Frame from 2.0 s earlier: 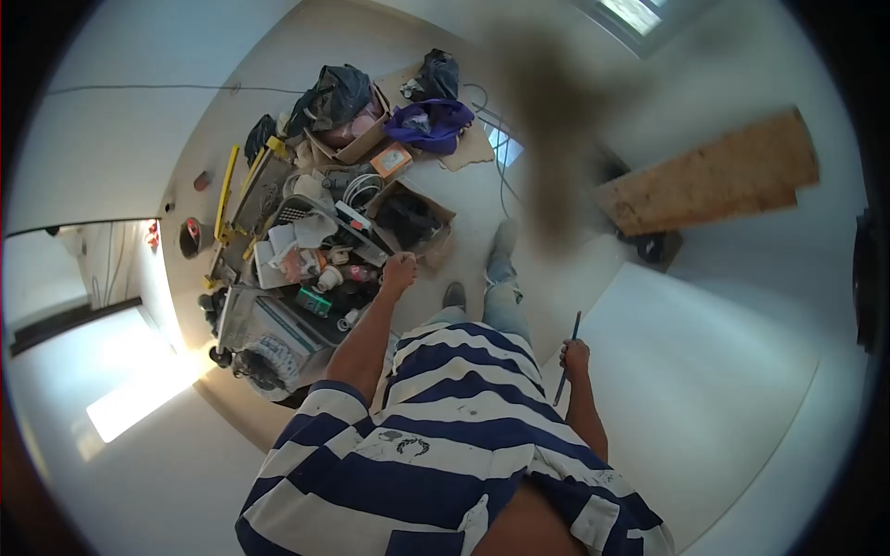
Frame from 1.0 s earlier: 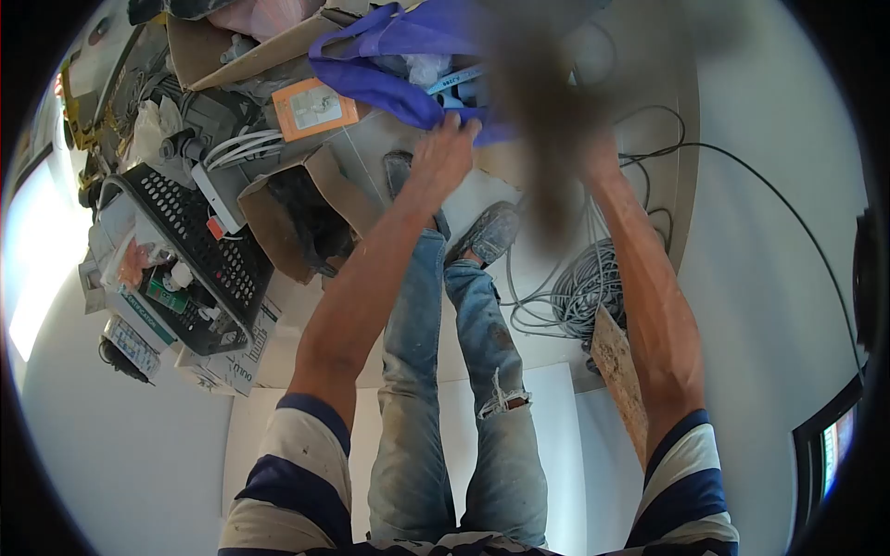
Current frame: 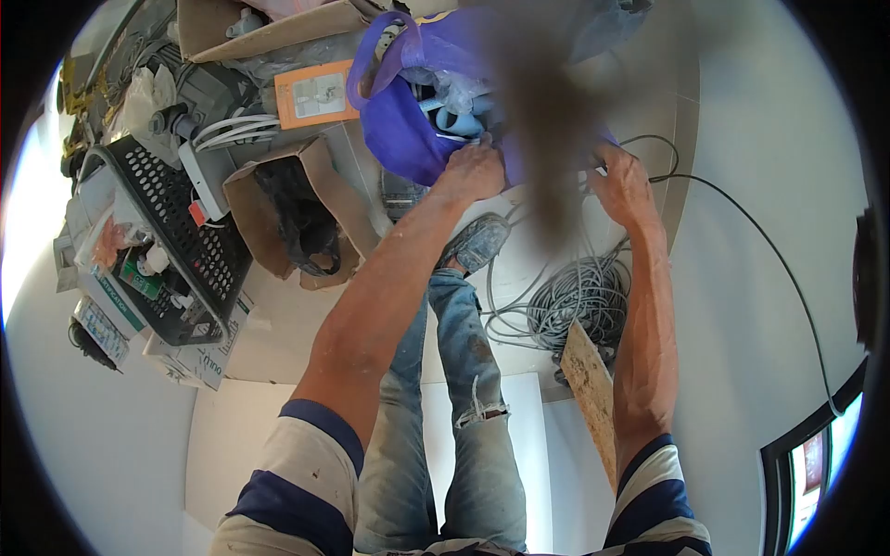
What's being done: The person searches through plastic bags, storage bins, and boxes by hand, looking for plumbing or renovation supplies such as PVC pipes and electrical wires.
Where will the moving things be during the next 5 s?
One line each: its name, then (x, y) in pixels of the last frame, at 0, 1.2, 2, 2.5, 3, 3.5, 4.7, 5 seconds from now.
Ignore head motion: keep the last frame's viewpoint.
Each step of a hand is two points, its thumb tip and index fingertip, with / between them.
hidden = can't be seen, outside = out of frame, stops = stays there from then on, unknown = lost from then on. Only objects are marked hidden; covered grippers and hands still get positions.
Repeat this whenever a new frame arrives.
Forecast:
purple tote bag: (445, 104) (458, 84) (456, 87) (452, 74) (453, 67) (466, 65) (482, 70) (476, 71)
blue hacksaw blade: hidden hidden hidden (550, 109) (558, 104) (516, 57) hidden hidden
crumpled clear plastic bag: (456, 86) (456, 86) (456, 86) (421, 44) (429, 34) (435, 15) (464, 40) (465, 44)
left hand: (499, 169)/(495, 151) (496, 101)/(498, 68) (462, 115)/(477, 75) (409, 72)/(427, 42) (407, 22)/(416, 7) outside (457, 54)/(469, 34) (450, 34)/(455, 19)
right hand: (598, 172)/(596, 157) (577, 123)/(575, 103) (531, 55)/(533, 24) (512, 108)/(509, 98) (549, 87)/(542, 71) (514, 61)/(510, 47) (554, 76)/(564, 57) (533, 90)/(548, 73)

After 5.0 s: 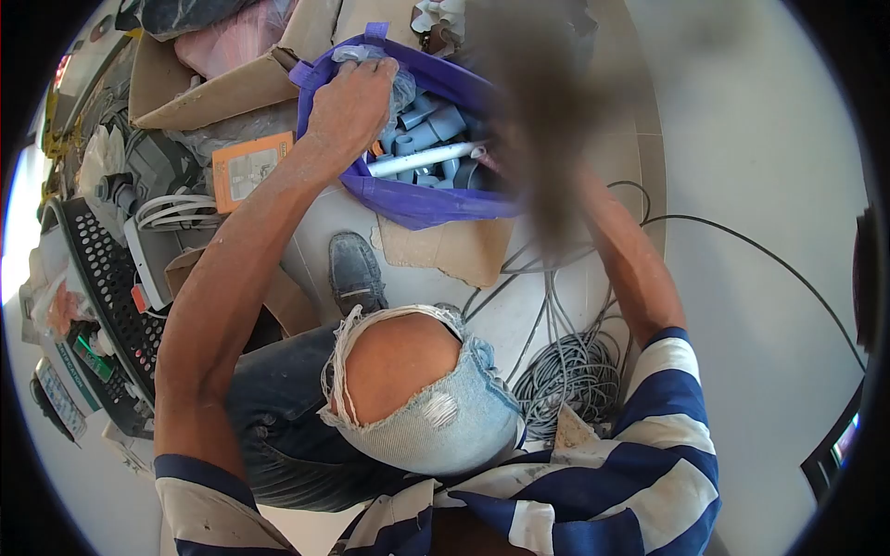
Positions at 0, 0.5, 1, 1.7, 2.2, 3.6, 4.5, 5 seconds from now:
purple tote bag: (417, 136) (425, 160) (434, 163) (428, 185) (427, 175) (435, 187) (406, 184) (397, 172)
blue hacksaw blade: hidden hidden hidden hidden (582, 220) hidden (487, 190) (454, 152)
crumpled clear plastic bag: (382, 79) (421, 173) (421, 173) (421, 173) (421, 173) (421, 173) (421, 173) (380, 120)
blue PVC reducer fitting: (438, 128) (438, 128) (438, 128) (438, 128) (457, 203) (447, 234) (434, 213) (434, 213)
left hand: (380, 89)/(386, 71) (410, 198)/(432, 171) (417, 223)/(437, 203) (406, 296)/(439, 264) (435, 225)/(443, 202) (442, 255)/(449, 228) (461, 314)/(458, 263) (417, 303)/(446, 261)
right hand: (482, 150)/(497, 129) (503, 201)/(507, 166) (503, 132)/(519, 113) (485, 221)/(491, 179) (536, 228)/(541, 188) (533, 201)/(547, 200) (463, 175)/(447, 162) (434, 158)/(393, 137)

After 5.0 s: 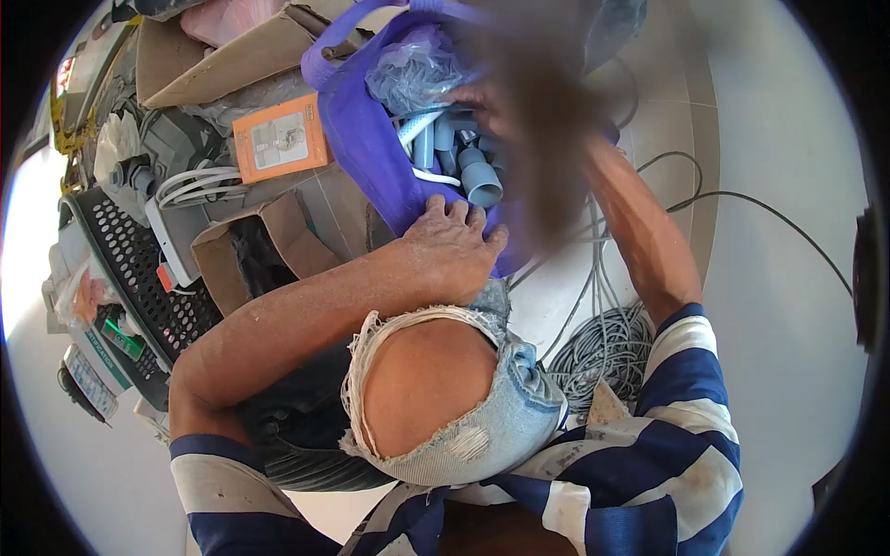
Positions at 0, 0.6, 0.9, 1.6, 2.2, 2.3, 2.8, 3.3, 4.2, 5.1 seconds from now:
purple tote bag: (438, 132) (433, 128) (452, 124) (460, 121) (450, 108) (445, 106) (478, 117) (472, 123) (440, 96) (442, 94)
blue hacksaw blade: (501, 111) (492, 125) (519, 101) (500, 100) (479, 87) (470, 86) hidden hidden hidden (488, 104)
crumpled clear plastic bag: (417, 74) (416, 73) (417, 75) (434, 64) (404, 85) (401, 80) (526, 75) (520, 100) (517, 95) (427, 108)
left hand: (462, 277)/(494, 231) (465, 273)/(494, 230) (476, 279)/(500, 234) (417, 89)/outside (353, 37)/outside (347, 33)/outside (475, 72)/(505, 30) (520, 103)/(496, 71) (390, 52)/(382, 54) (421, 16)/(417, 18)
right hand: (479, 117)/(432, 94) (474, 109)/(437, 84) (497, 93)/(460, 71) (479, 88)/(470, 83) (422, 91)/(415, 60) (427, 92)/(422, 71) (592, 55)/(574, 70) (590, 73)/(569, 96) (563, 128)/(591, 86) (469, 144)/(470, 90)

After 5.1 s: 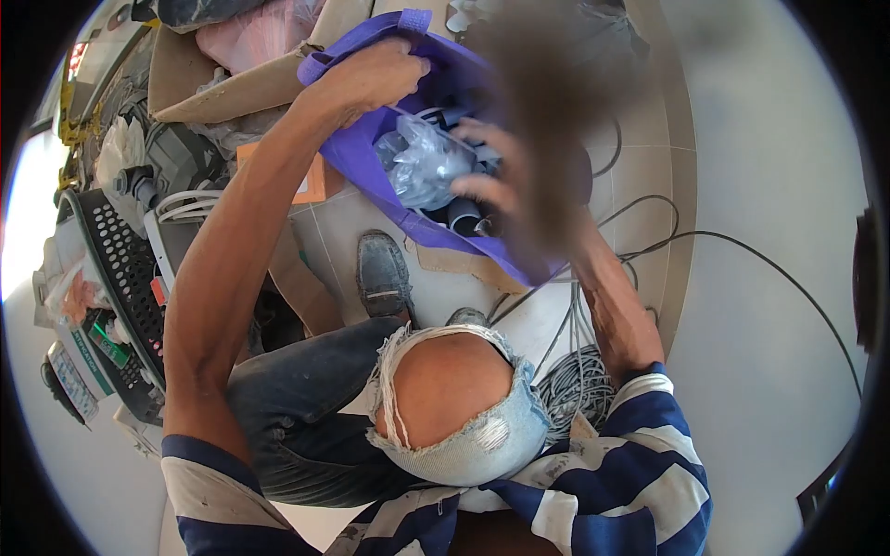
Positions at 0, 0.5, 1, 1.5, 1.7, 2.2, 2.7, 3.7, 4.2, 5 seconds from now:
purple tote bag: (438, 146) (459, 159) (480, 169) (480, 171) (491, 162) (494, 150) (450, 142) (486, 192) (462, 184) (473, 181)
blue hacksaw blade: (480, 160) (554, 156) (617, 158) (616, 155) (619, 151) (622, 148) (614, 141) hidden hidden hidden
crumpled clear plastic bag: (426, 163) (439, 199) stops
gray PVC elbow fitting: hidden hidden (478, 102) (491, 114) (495, 118) (504, 126) (488, 118) hidden hidden hidden
left hand: (425, 69)/(420, 67) (486, 155)/(502, 136) (437, 162)/(469, 152) (493, 135)/(496, 130) (495, 117)/(496, 113) (495, 113)/(505, 104) (462, 112)/(468, 93) (520, 138)/(534, 131) (521, 171)/(545, 149) (533, 174)/(541, 163)
right hand: (460, 196)/(465, 145) (592, 133)/(593, 91) (600, 133)/(604, 100) (596, 129)/(601, 94) (592, 127)/(598, 94) (601, 124)/(607, 91) (582, 123)/(582, 90) (657, 196)/(659, 197) (634, 180)/(640, 186) (635, 180)/(644, 189)

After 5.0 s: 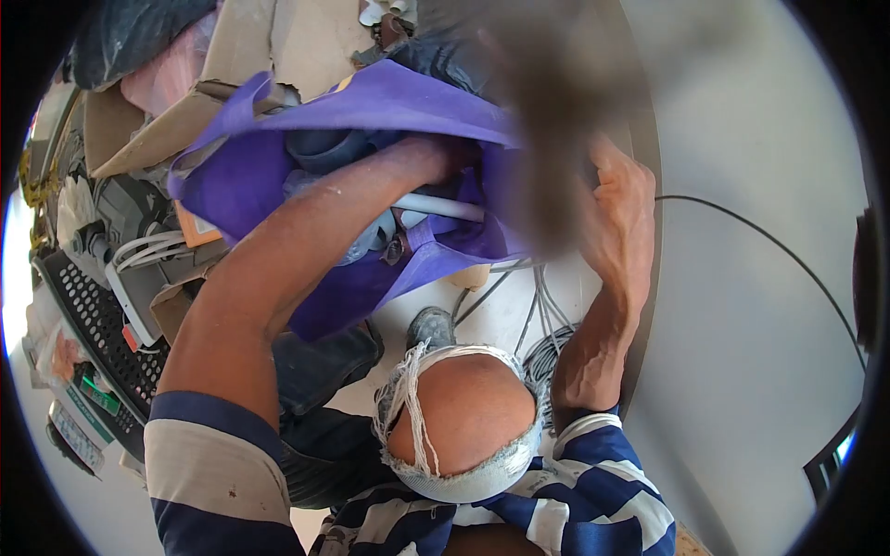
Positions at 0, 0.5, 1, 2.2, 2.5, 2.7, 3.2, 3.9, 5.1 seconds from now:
purple tote bag: (382, 188) (389, 196) (340, 176) (421, 137) (404, 122) (392, 134) (332, 197) stops
blue hacksaw blade: hidden (555, 138) (476, 228) (580, 105) (545, 73) (508, 44) (257, 168) hidden hidden
gray perforated plastic basket: (95, 350) (95, 350) (95, 350) (95, 350) (95, 350) (95, 350) (95, 350) (138, 440) (138, 408)
left hand: (470, 162)/(479, 147) (424, 151)/(434, 136) (480, 176)/(485, 151) (470, 152)/(471, 132) (425, 183)/(421, 155) (299, 268)/(301, 254) (150, 409)/(144, 409) (154, 413)/(147, 402) (184, 415)/(168, 410)
right hand: (565, 156)/(580, 165) (572, 188)/(582, 183) (470, 238)/(477, 217) (546, 86)/(548, 87) (427, 99)/(473, 58) (437, 36)/(477, 2) (214, 184)/(236, 138) (213, 394)/(191, 372) (150, 354)/(132, 344)

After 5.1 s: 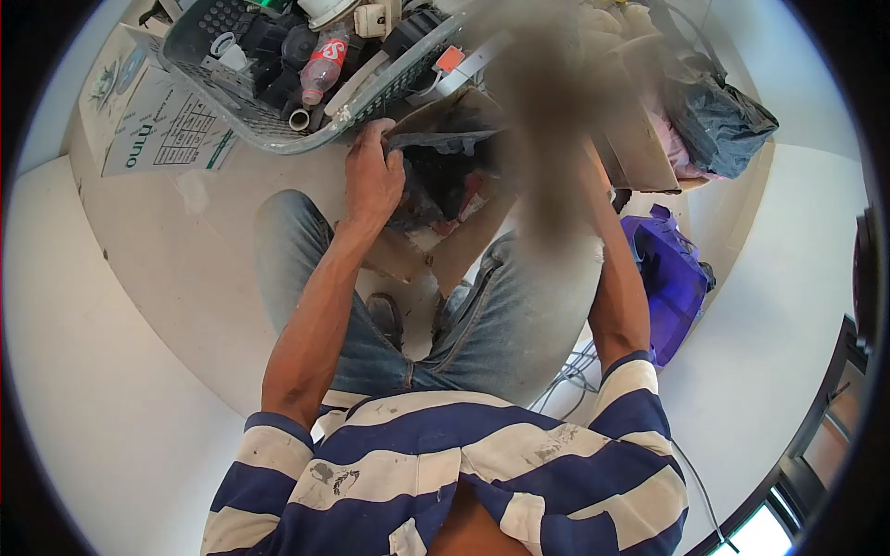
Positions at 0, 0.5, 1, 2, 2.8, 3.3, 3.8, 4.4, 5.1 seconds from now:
blue hacksaw blade: hidden (600, 140) hidden hidden hidden hidden outside stops
black plastic bag: (442, 174) (469, 239) (444, 200) stops
gray perforated plastic basket: (320, 56) (320, 56) (304, 7) (354, 6) (315, 23) (312, 41) (326, 33) (333, 28) (335, 18)
left hand: (390, 151)/(391, 122) (474, 223)/(480, 203) (327, 92)/(315, 101) (359, 94)/(352, 43) (479, 16)/(481, 11) outside outside outside outside
right hand: (521, 128)/(518, 98) (584, 151)/(583, 138) outside/(509, 3) outside outside stops

